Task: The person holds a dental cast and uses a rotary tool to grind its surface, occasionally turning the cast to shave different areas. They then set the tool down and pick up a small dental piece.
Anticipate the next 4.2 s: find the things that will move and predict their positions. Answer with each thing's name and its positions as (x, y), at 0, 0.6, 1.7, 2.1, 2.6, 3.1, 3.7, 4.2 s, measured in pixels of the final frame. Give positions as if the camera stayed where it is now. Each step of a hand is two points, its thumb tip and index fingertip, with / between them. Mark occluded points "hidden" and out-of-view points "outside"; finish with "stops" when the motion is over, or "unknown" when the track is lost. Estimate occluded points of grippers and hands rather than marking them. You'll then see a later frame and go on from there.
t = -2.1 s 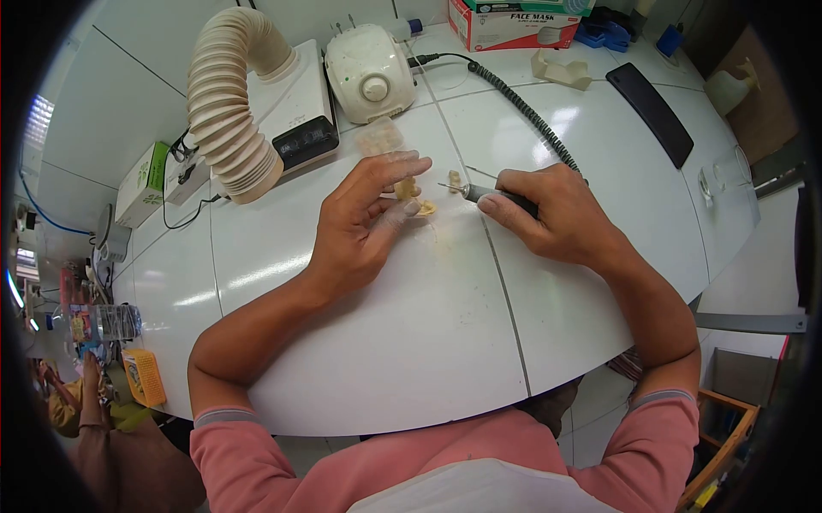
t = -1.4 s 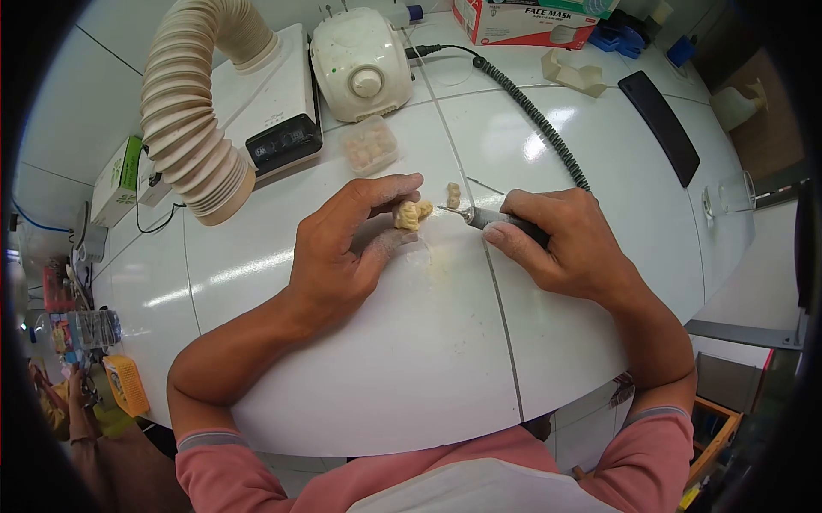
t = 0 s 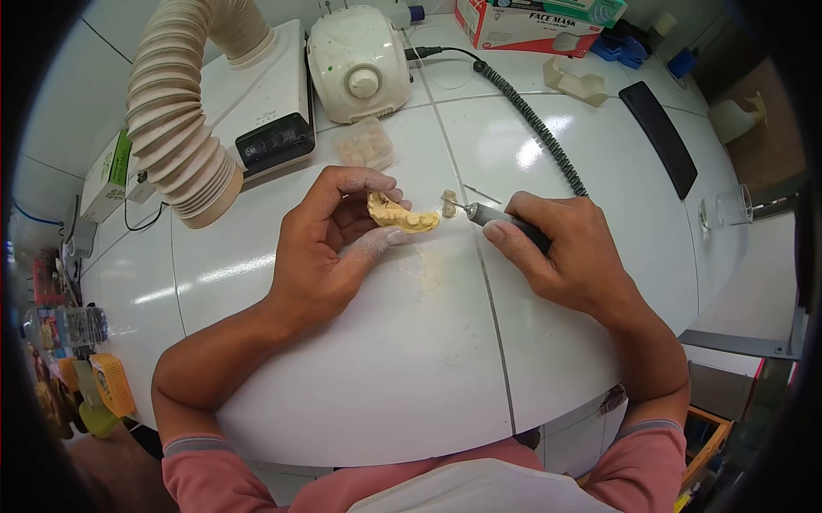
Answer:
grey and black corded rotary handpiece: (509, 223) (510, 224) (510, 226) (508, 226) (504, 243) stops
left hand: (392, 238)/(387, 181) (393, 238)/(391, 188) (389, 237)/(394, 199) (396, 239)/(400, 200) (393, 240)/(403, 209) stops
right hand: (487, 230)/(517, 240) (486, 232)/(516, 239) (485, 236)/(516, 241) (484, 237)/(515, 241) (481, 255)/(513, 249) stops

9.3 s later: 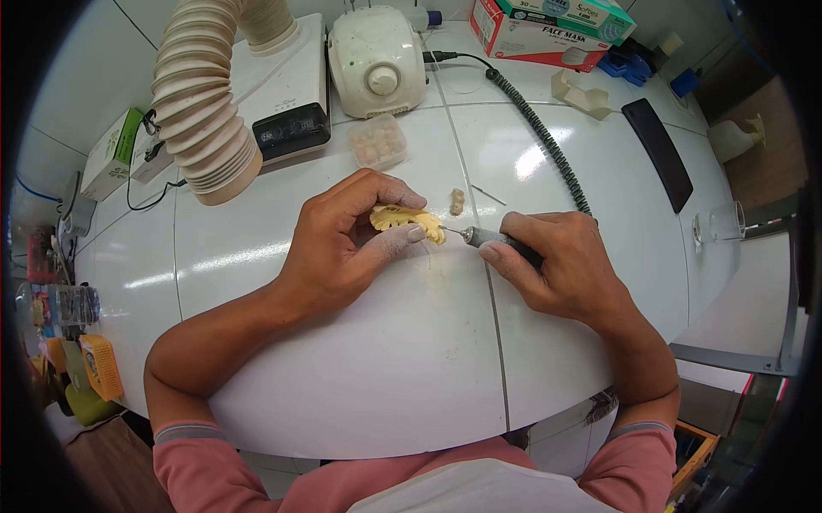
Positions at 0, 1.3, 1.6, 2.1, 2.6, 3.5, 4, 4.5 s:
grey and black corded rotary handpiece: (505, 242) (507, 243) (509, 246) (519, 221) (518, 222) (544, 191) (552, 183) (546, 183)
left hand: (406, 237)/(414, 208) (406, 235)/(414, 206) (407, 234)/(413, 205) (412, 241)/(417, 209) (414, 242)/(415, 208) (414, 240)/(377, 188) (413, 228)/(389, 179) (419, 230)/(396, 182)
right hand: (484, 252)/(515, 253) (484, 252)/(522, 257) (487, 254)/(522, 259) (496, 224)/(525, 242) (499, 227)/(527, 240) (527, 202)/(551, 194) (541, 193)/(550, 169) (537, 190)/(539, 158)

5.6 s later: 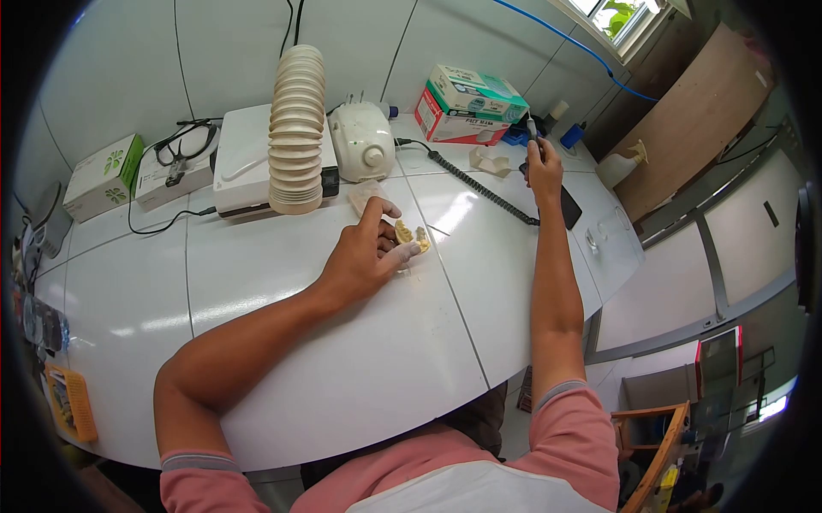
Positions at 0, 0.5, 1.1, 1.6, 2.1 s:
grey and black corded rotary handpiece: (536, 139) (516, 150) (497, 154) (492, 156) (495, 160)
right hand: (530, 141)/(531, 141) (511, 160)/(516, 143) (495, 162)/(496, 146) (487, 166)/(487, 146) (409, 136)/(417, 142)

